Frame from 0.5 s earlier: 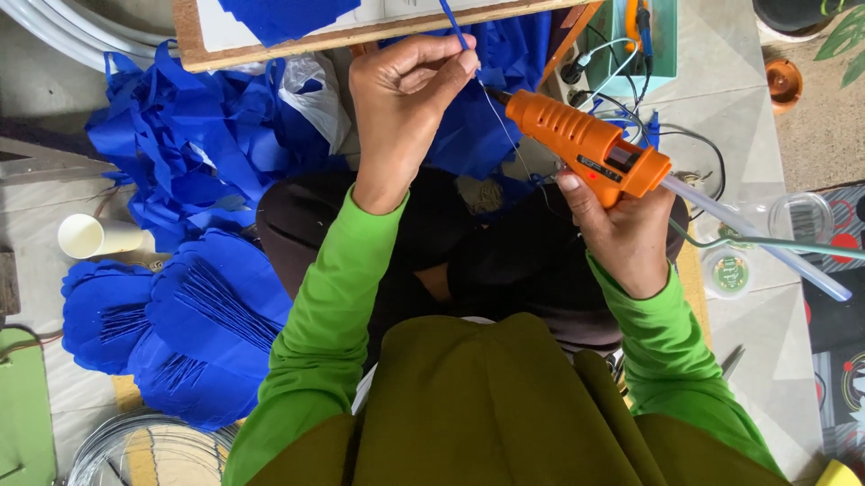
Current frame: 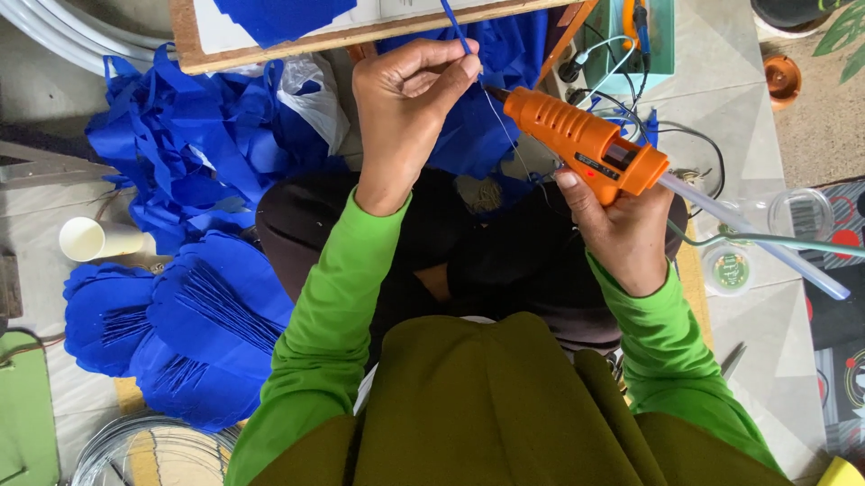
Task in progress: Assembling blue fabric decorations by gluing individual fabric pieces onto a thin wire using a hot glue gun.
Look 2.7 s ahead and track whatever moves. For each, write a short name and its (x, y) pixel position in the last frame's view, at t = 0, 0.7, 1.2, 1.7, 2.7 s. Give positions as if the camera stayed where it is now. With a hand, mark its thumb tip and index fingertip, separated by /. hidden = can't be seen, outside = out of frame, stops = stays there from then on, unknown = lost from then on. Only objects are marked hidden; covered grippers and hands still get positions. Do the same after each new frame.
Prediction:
orange hot glue gun: (581, 138) (586, 140) (585, 142) (628, 35) hidden
thin wire partly wrapped in blue fabric: (472, 61) (473, 60) (468, 57) (437, 59) (439, 70)
left hand: (475, 67)/(467, 46) (478, 68)/(469, 47) (473, 63)/(467, 46) (438, 73)/(434, 50) (444, 79)/(438, 72)
right hand: (566, 173)/(583, 162) (567, 177)/(589, 166) (567, 175)/(588, 169) (607, 63)/(636, 27) (574, 18)/(572, 34)

